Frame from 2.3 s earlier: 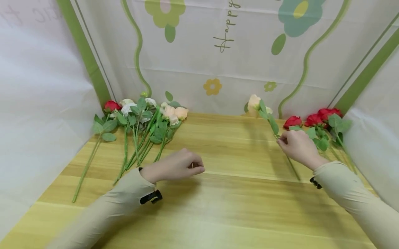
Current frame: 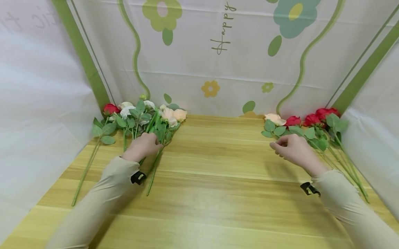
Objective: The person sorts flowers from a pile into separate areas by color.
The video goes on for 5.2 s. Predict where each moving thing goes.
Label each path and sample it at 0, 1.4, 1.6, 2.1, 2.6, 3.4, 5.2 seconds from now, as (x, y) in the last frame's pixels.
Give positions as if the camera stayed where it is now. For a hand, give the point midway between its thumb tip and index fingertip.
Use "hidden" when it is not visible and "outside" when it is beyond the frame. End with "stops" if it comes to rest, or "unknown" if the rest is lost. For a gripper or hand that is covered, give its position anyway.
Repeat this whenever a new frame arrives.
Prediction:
large pale peach rose: (160, 139) (168, 132) (175, 126) (204, 131) (214, 137) (219, 138) hidden
left hand: (156, 148) (166, 139) (176, 135) (205, 146) (215, 155) (219, 156) (182, 148)
right hand: (273, 147) (252, 159) (250, 159) (231, 164) (214, 171) (214, 168) unknown

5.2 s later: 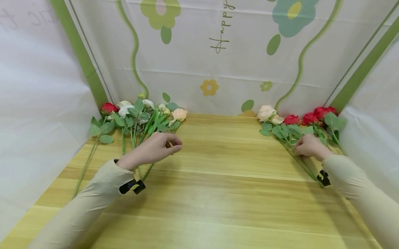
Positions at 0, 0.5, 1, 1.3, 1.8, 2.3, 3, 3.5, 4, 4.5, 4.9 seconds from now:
round peach rose: (170, 130) (170, 130) (170, 130) (170, 130) (170, 130) (168, 141) (174, 141) (186, 141) (193, 133) (202, 131) (206, 137)
left hand: (182, 148) (181, 152) (176, 152) (160, 148) (160, 149) (159, 150) (162, 152) (170, 150) (190, 141) (208, 153) (212, 158)

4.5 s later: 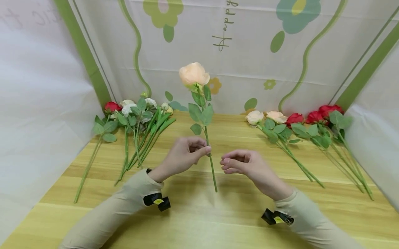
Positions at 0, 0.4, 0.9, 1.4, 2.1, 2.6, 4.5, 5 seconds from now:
round peach rose: (204, 126) (209, 132) (215, 134) (254, 126) (292, 135) (292, 139) (282, 136) (282, 136)
left hand: (210, 151) (215, 157) (219, 161) (197, 156) (183, 151) (183, 152) (181, 158) (174, 152)
right hand: (224, 161) (216, 170) (219, 175) (261, 159) (301, 155) (301, 158) (294, 154) (286, 147)

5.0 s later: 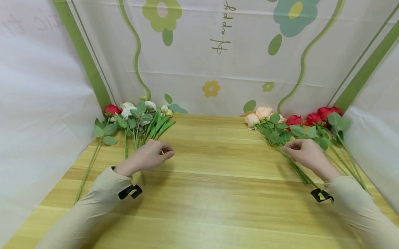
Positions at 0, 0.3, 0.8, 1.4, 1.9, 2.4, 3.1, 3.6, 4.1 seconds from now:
white two-bloom flower sprig: (137, 133) (137, 133) (137, 133) (137, 133) (137, 132) (137, 132) (138, 127) (147, 110) (181, 133)
left hand: (173, 154) (159, 143) (130, 142) (134, 145) (132, 146) (131, 147) (133, 139) (151, 122) (186, 141)
right hand: (284, 149) (278, 149) (266, 152) (261, 153) (259, 154) (258, 156) (257, 156) (253, 158) (226, 168)

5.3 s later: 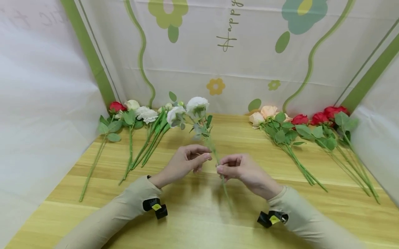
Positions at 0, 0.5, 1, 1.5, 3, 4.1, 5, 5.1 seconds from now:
white two-bloom flower sprig: (213, 147) (244, 135) (248, 136) (250, 136) stops
left hand: (209, 156) (196, 158) (192, 156) (183, 153) (150, 152) (148, 145) (142, 141) (140, 141)
right hand: (217, 170) (250, 151) (258, 152) (261, 148) (255, 156) stops

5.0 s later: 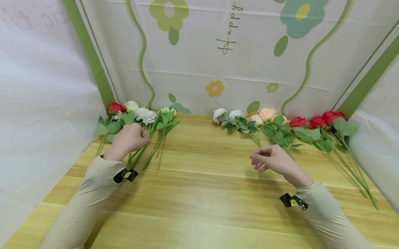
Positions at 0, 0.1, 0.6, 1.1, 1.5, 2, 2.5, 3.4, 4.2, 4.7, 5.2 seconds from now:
white tulip: (154, 129) (153, 129) (146, 122) (180, 101) (209, 125) (216, 118) (217, 136) (214, 138) (210, 140) stops
white tulip: (163, 133) (167, 135) (174, 138) stops
left hand: (142, 142) (140, 142) (131, 135) (174, 126) (214, 141) (222, 146) (198, 146) (188, 156) (169, 150) (172, 149) (172, 147)
right hand: (252, 158) (252, 158) (250, 156) (236, 147) (220, 155) (220, 159) (229, 158) (220, 161) (222, 156) (229, 157) (238, 152)

